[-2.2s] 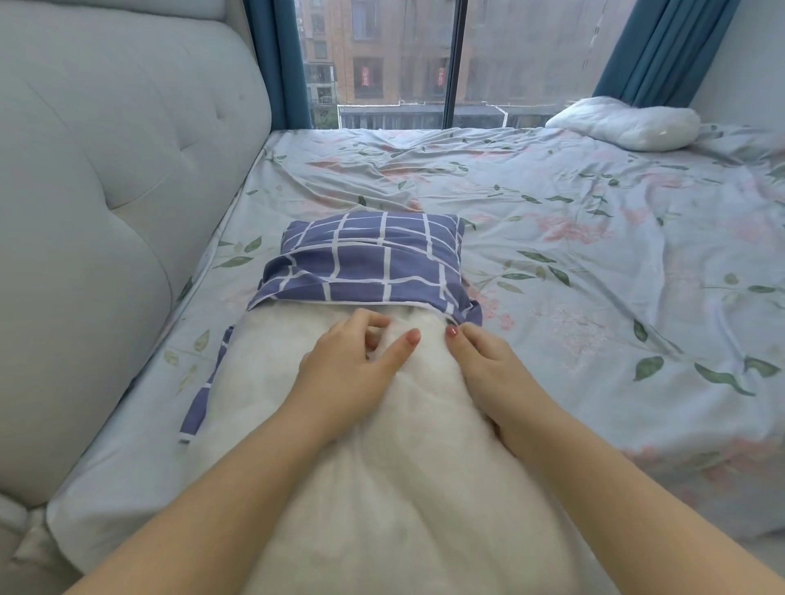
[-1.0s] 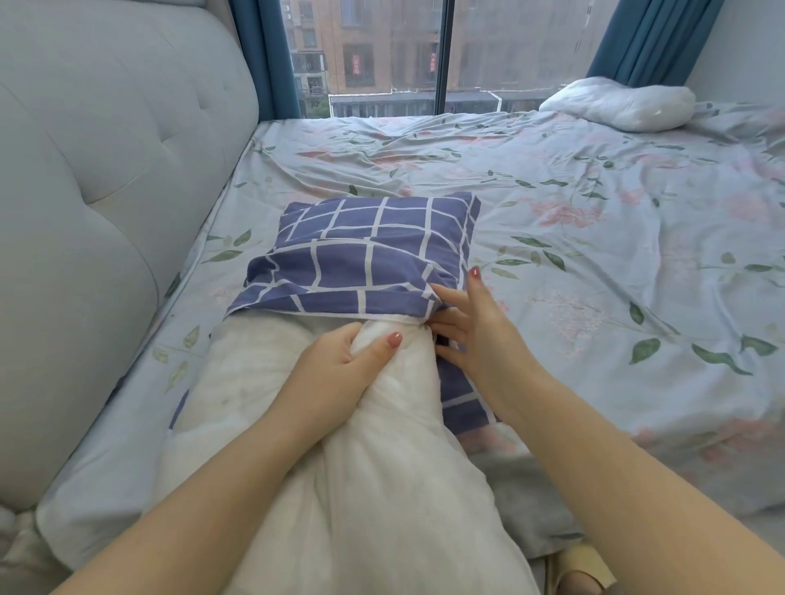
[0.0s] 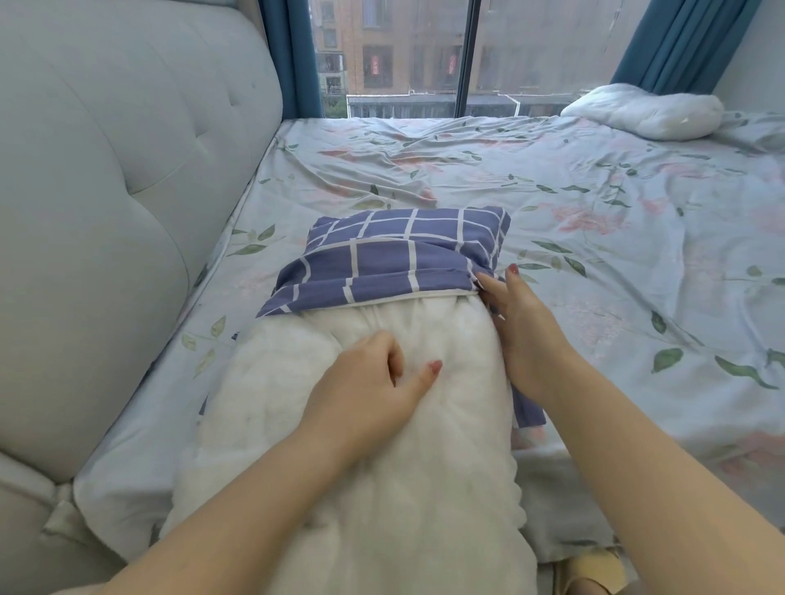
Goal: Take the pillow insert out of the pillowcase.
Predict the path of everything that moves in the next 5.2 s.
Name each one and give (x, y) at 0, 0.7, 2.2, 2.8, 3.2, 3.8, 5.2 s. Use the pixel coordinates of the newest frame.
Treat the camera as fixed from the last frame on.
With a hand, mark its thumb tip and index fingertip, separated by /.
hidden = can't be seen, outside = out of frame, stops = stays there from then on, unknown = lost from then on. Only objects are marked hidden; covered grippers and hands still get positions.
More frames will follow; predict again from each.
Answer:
white pillow insert: (374, 460) (389, 443) (374, 426) (462, 392) (466, 441) (485, 394) (475, 387)
purple checked pillowcase: (395, 260) (404, 263) (395, 265) (361, 241) (359, 280) stops
left hand: (437, 355)/(393, 373) (455, 305)/(426, 331) (304, 278)/(265, 293) (339, 303)/(318, 289) (334, 314)/(318, 302) (360, 340)/(344, 339) (313, 304)/(307, 322)
right hand: (503, 264)/(462, 272) (521, 265)/(443, 293) (475, 290)/(478, 279) (516, 210)/(490, 231) (390, 341)/(385, 348) (376, 343)/(389, 369) (331, 384)/(339, 360)

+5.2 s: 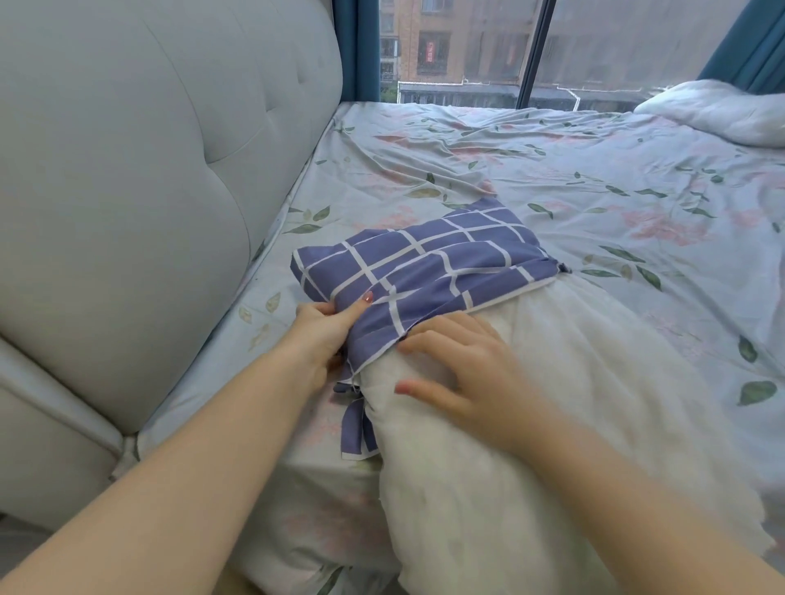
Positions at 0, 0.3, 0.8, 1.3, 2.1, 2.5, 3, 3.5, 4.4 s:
white pillow insert: (552, 399) (542, 398) (548, 397) (551, 398) (527, 426) (529, 430) (524, 428) (531, 434) (620, 394)
purple checked pillowcase: (423, 272) (420, 272) (429, 268) (431, 273) (426, 269) (429, 271) (426, 264) (410, 261) (359, 270)
left hand: (375, 289)/(364, 307) (376, 287)/(363, 309) (360, 273)/(356, 293) (353, 255)/(331, 257) (409, 293)/(336, 266) (405, 292)/(314, 279) (460, 316)/(375, 321) (418, 290)/(387, 282) (429, 292)/(341, 308)
right hand: (396, 375)/(401, 351) (388, 346)/(410, 354) (420, 316)/(448, 363) (424, 314)/(452, 373) (574, 279)/(594, 280) (573, 307)/(571, 311) (567, 289)/(600, 328) (681, 418)/(673, 460) (750, 292)/(761, 283)

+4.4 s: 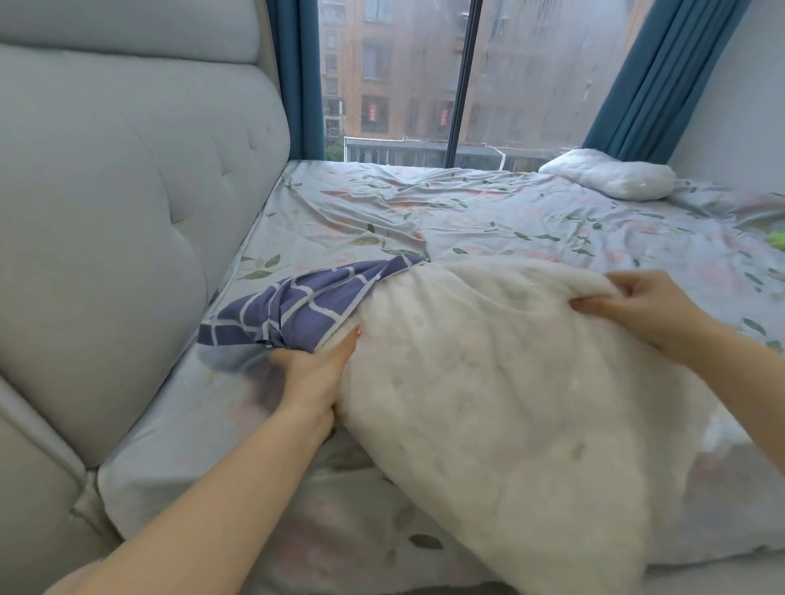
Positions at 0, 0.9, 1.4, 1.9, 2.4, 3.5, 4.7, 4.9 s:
white pillow insert: (503, 386) (542, 354) (539, 359) (538, 359) (538, 360) (531, 358) stops
purple checked pillowcase: (307, 307) (363, 356) (363, 358) (354, 360) (360, 361) (356, 354) stops
left hand: (362, 321)/(292, 340) (345, 343)/(322, 328) (335, 349)/(338, 326) (319, 328)/(286, 354) (315, 322)/(295, 335) (295, 321)/(278, 347) (360, 343)/(328, 374) (345, 338)/(318, 364)
right hand: (575, 308)/(580, 302) (454, 351)/(442, 331) (445, 346)/(460, 377) (452, 336)/(472, 371) (452, 339)/(474, 374) (450, 337)/(474, 372) (453, 338)/(473, 374) (457, 331)/(479, 367)

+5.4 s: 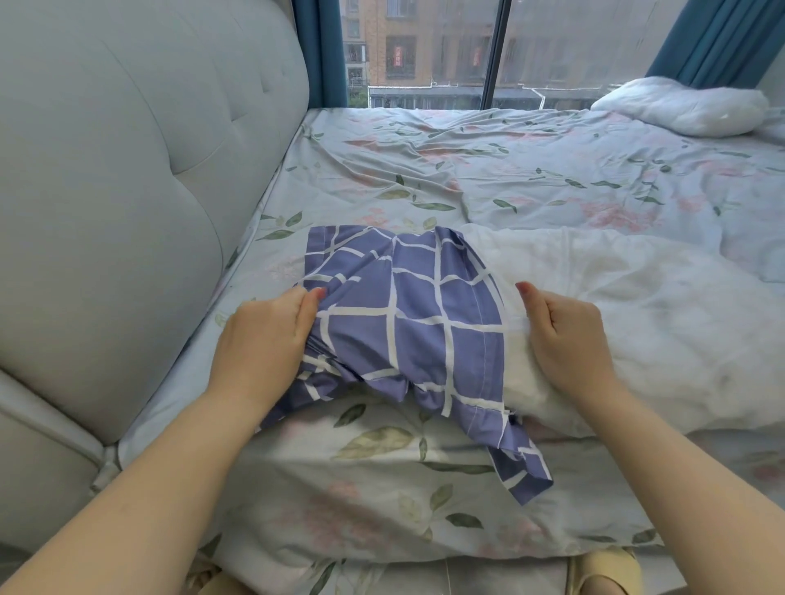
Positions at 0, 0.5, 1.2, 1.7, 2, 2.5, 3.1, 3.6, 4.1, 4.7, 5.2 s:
white pillow insert: (613, 329) (599, 327) (605, 327) (610, 328) (611, 329) (608, 327) (597, 330) (593, 329) (583, 328) (588, 327) (589, 329)
purple checked pillowcase: (386, 325) (384, 332) (385, 324) (380, 322) (373, 323) (377, 333) (380, 326) (372, 324) (364, 322) (361, 324) (369, 330)
left hand: (317, 292)/(298, 319) (385, 320)/(362, 326) (411, 315)/(378, 349) (401, 308)/(373, 342) (371, 308)/(351, 335) (320, 315)/(296, 338) (350, 296)/(328, 320) (287, 272)/(268, 314) (407, 341)/(389, 343) (381, 304)/(368, 333) (342, 321)/(326, 358)
right hand: (523, 282)/(555, 327) (511, 297)/(541, 341) (506, 297)/(539, 341) (515, 281)/(551, 332) (528, 280)/(561, 325) (522, 291)/(540, 335) (492, 334)/(495, 352) (509, 307)/(514, 338) (506, 299)/(499, 340) (507, 291)/(505, 338) (509, 287)/(509, 339)

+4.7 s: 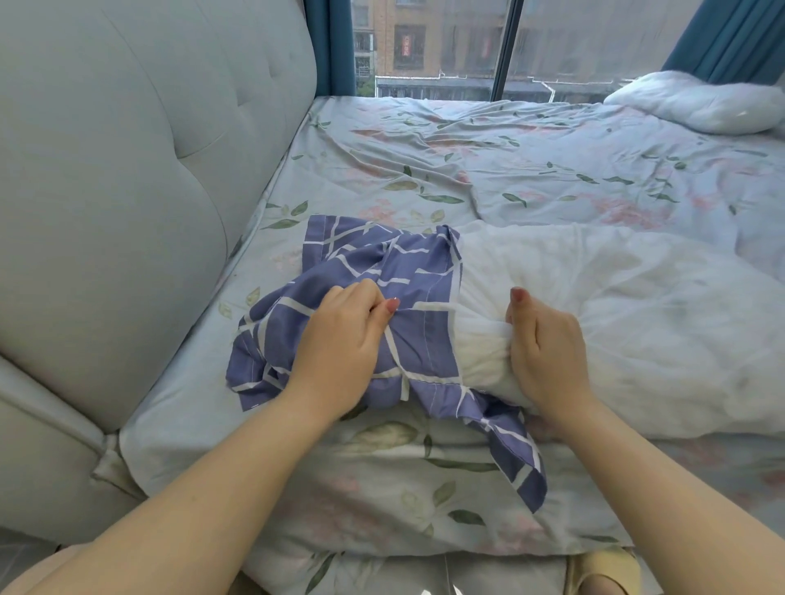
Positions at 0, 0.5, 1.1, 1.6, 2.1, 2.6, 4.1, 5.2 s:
white pillow insert: (604, 325) (605, 328) (601, 327) (597, 325) (586, 329) (582, 328) (580, 358) (581, 362)
purple checked pillowcase: (368, 317) (376, 323) (370, 321) (362, 321) (355, 323) (350, 319) (335, 325) (363, 366)
left hand: (390, 297)/(375, 327) (349, 313)/(332, 350) (322, 305)/(305, 339) (342, 304)/(309, 303) (364, 307)/(351, 336) (341, 298)/(325, 332) (407, 299)/(371, 285) (312, 270)/(284, 317)
right hand: (520, 286)/(516, 335) (523, 283)/(520, 336) (525, 282)/(526, 333) (526, 278)/(522, 325) (444, 341)/(446, 324) (452, 313)/(474, 352) (498, 290)/(482, 335) (452, 320)/(421, 317)

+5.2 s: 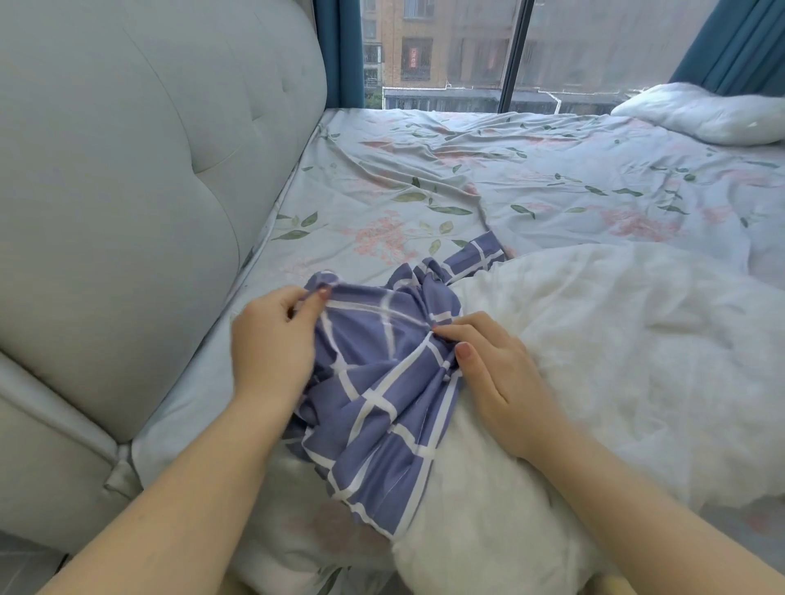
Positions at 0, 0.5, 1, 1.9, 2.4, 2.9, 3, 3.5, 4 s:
purple checked pillowcase: (374, 380) (361, 384) (363, 390) (353, 390) (355, 390) (338, 383) (337, 384) (316, 380) (310, 373)
left hand: (325, 284)/(297, 331) (376, 308)/(363, 283) (383, 312)/(384, 321) (422, 325)/(407, 317) (372, 306)/(373, 317) (353, 282)/(334, 257) (414, 308)/(383, 276) (399, 320)/(388, 341) (323, 280)/(320, 301)
right hand: (464, 336)/(432, 331) (465, 335)/(433, 340) (466, 336)/(433, 342) (463, 339)/(432, 349) (465, 340)/(433, 350) (467, 337)/(435, 356) (467, 337)/(435, 355) (464, 335)/(446, 359) (500, 305)/(509, 364)

